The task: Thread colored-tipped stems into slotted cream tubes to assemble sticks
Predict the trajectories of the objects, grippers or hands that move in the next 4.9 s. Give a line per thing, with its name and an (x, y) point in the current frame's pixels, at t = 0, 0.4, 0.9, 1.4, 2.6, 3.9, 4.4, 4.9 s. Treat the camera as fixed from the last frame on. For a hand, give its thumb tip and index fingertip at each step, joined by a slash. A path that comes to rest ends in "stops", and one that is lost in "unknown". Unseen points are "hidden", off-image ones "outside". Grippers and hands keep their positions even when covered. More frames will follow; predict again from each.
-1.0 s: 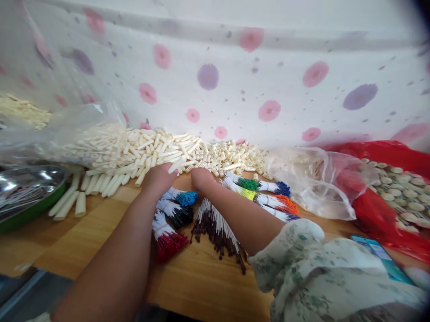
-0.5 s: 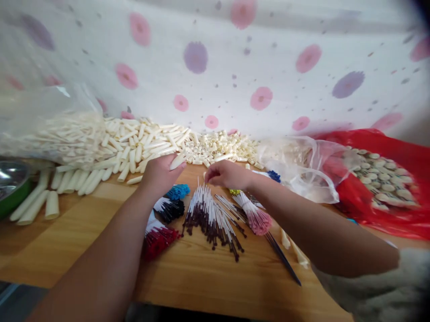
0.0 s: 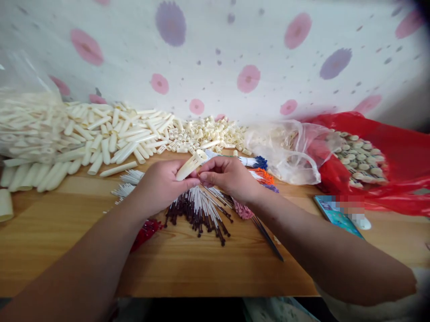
slotted cream tube: (191, 165) (190, 172) (187, 166) (186, 167) (184, 166) (183, 165) (180, 162) (179, 162)
loose bunch of brown-tipped stems: (200, 207) (200, 207) (200, 207) (200, 207) (196, 207) (193, 198) (202, 215) (204, 219)
left hand: (199, 179)/(193, 177) (194, 181)/(184, 186) (189, 175)/(180, 180) (189, 175)/(178, 181) (187, 173)/(177, 178) (182, 173)/(175, 176) (178, 169)/(175, 169) (178, 170)/(174, 170)
right hand: (200, 177)/(201, 176) (223, 204)/(222, 207) (229, 199)/(227, 202) (238, 204)/(237, 208) (206, 199)/(198, 185) (184, 215)/(187, 187) (176, 206)/(175, 184) (173, 212)/(173, 186)

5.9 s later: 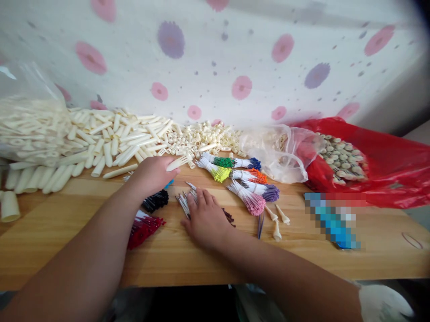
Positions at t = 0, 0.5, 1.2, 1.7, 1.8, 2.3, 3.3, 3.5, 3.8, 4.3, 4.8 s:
slotted cream tube: (179, 163) (173, 160) (150, 148) (148, 150) (150, 149) (143, 149) (158, 154) (146, 145) (136, 145) (144, 146) (143, 147)
loose bunch of brown-tipped stems: (195, 204) (202, 221) (211, 222) stops
bundle of yellow-tipped stems: (216, 171) (216, 171) (195, 152) (191, 179) (193, 181) (201, 187) stops
bundle of green-tipped stems: (219, 161) (219, 161) (219, 161) (219, 161) (219, 161) (211, 158) (165, 168) stops
bundle of dark-blue-tipped stems: (248, 164) (248, 164) (248, 164) (248, 164) (248, 164) (248, 164) (240, 161) (213, 143) (171, 152) (172, 158) (172, 158)
bundle of orange-tipped stems: (251, 176) (251, 176) (251, 176) (251, 176) (251, 176) (251, 176) (251, 176) (251, 176) (248, 175) (243, 173) (238, 163)
left hand: (179, 168)/(173, 168) (174, 166)/(171, 167) (154, 155)/(150, 160) (154, 153)/(147, 159) (155, 155)/(149, 161) (149, 154)/(146, 159) (161, 160)/(158, 164) (151, 153)/(149, 155) (145, 149)/(141, 154) (154, 151)/(147, 156) (153, 152)/(145, 157)
right hand: (180, 222)/(189, 194) (204, 233)/(191, 210) (198, 161)/(195, 150) (198, 183)/(190, 172) (202, 188)/(193, 177) (218, 161)/(210, 151) (245, 165)/(238, 161) (212, 146)/(208, 142) (170, 153)/(166, 144) (248, 175)/(240, 167) (243, 160)/(238, 159)

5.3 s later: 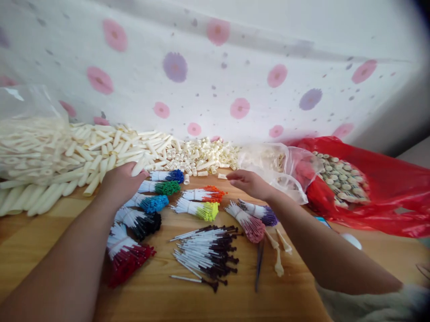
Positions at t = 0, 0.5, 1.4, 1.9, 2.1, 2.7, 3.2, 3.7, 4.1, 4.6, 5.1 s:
slotted cream tube: (140, 166) (141, 168) (144, 166) (146, 271) (140, 278) (90, 297) outside (107, 289) (143, 267) (159, 244) (182, 233)
loose bunch of brown-tipped stems: (208, 252) (208, 252) (208, 252) (208, 252) (208, 252) (208, 252) (208, 247) (224, 249) (235, 238) (244, 226) (252, 211)
bundle of purple-tipped stems: (261, 213) (261, 195) (210, 182) stops
bundle of pink-tipped stems: (247, 223) (247, 223) (245, 218) outside outside (174, 315) (118, 314) (171, 310) (191, 291) (201, 264) (203, 258)
left hand: (149, 172)/(140, 177) (149, 172)/(142, 177) (158, 174)/(151, 176) (168, 279)/(160, 282) (162, 285)/(153, 286) (145, 279)/(142, 280) (68, 298)/(67, 299) (140, 283)/(138, 289) (166, 265)/(162, 271) (176, 245)/(174, 249) (185, 234)/(182, 234)
right hand: (230, 186)/(225, 181) (260, 198)/(252, 191) (244, 222)/(239, 203) outside/(232, 319) outside (192, 297)/(183, 262) (192, 282)/(189, 238) (220, 267)/(206, 245) (231, 252)/(216, 236) (237, 237)/(225, 222) (243, 218)/(234, 203)

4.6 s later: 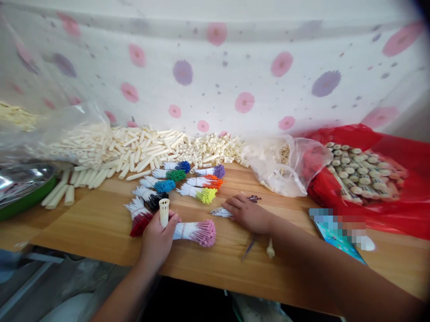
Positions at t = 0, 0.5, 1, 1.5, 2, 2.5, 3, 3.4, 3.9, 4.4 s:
slotted cream tube: (164, 213) (182, 207) (195, 160) (181, 160) (164, 154) (207, 176) (204, 176) (199, 173) (203, 176) (182, 161)
loose bunch of brown-tipped stems: (233, 207) (242, 196) (241, 194) (241, 194) (241, 194) (235, 197) (226, 173) (210, 169) (216, 173) (217, 174)
bundle of yellow-tipped stems: (199, 193) (199, 193) (196, 200) (202, 217) stops
bundle of orange-tipped stems: (206, 182) (206, 182) (206, 182) (200, 189) (207, 202) stops
bundle of purple-tipped stems: (212, 171) (212, 171) (212, 171) (212, 171) (207, 176) (211, 182) stops
left hand: (176, 215)/(175, 219) (183, 208)/(182, 209) (199, 167)/(196, 169) (188, 165)/(187, 168) (179, 158)/(179, 160) (206, 181)/(207, 182) (206, 181)/(208, 180) (202, 179)/(205, 177) (206, 180)/(207, 180) (192, 163)/(191, 167)
right hand: (230, 219)/(221, 206) (238, 204)/(231, 191) (207, 208)/(202, 197) (205, 196)/(202, 182) (214, 181)/(207, 173) (236, 216)/(229, 189) (222, 181)/(218, 172) (207, 174)/(203, 166) (226, 167)/(226, 165) (213, 162)/(214, 158)

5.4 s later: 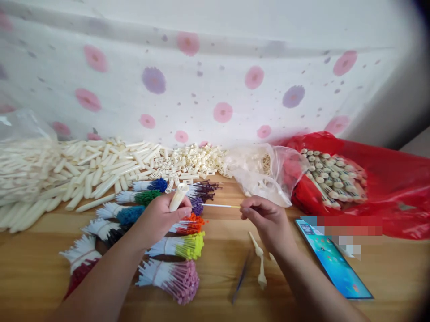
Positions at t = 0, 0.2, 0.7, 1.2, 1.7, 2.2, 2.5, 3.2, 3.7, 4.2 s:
slotted cream tube: (178, 198) (184, 201) (188, 205) (193, 212) (201, 223) (201, 217) (194, 217) (209, 233) (217, 227) (219, 225)
single yellow-tipped stem: (223, 206) (224, 212) (223, 214) (221, 216) (219, 226) (217, 232) (253, 218) (246, 237) (232, 227) hidden
left hand: (192, 208)/(188, 210) (195, 212)/(191, 216) (198, 215)/(193, 219) (199, 217)/(195, 218) (209, 227)/(203, 230) (215, 232)/(211, 236) (201, 217)/(200, 219) (216, 233)/(213, 230) (217, 232)/(214, 221) (218, 231)/(213, 219)
right hand: (243, 207)/(242, 208) (246, 213)/(245, 215) (246, 214)/(245, 219) (244, 217)/(239, 223) (226, 226)/(229, 226) (221, 235)/(219, 234) (275, 225)/(276, 223) (258, 247)/(257, 249) (238, 232)/(233, 229) (235, 227)/(233, 229)

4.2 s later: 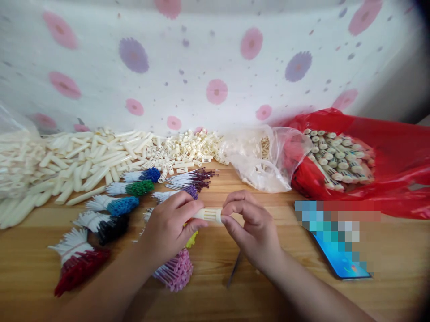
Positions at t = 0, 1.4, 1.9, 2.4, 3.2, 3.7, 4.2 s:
slotted cream tube: (209, 215) (202, 195) (202, 194) (197, 191) (190, 207) (188, 205) (193, 224)
left hand: (207, 221)/(203, 209) (199, 200)/(194, 202) (199, 200)/(194, 202) (196, 198)/(191, 200) (205, 220)/(200, 226) (206, 216)/(201, 222) (205, 219)/(207, 219)
right hand: (224, 217)/(222, 219) (181, 259)/(179, 257) (177, 261)/(179, 260) (180, 256)/(185, 261) (220, 210)/(216, 189) (213, 212)/(211, 211) unknown

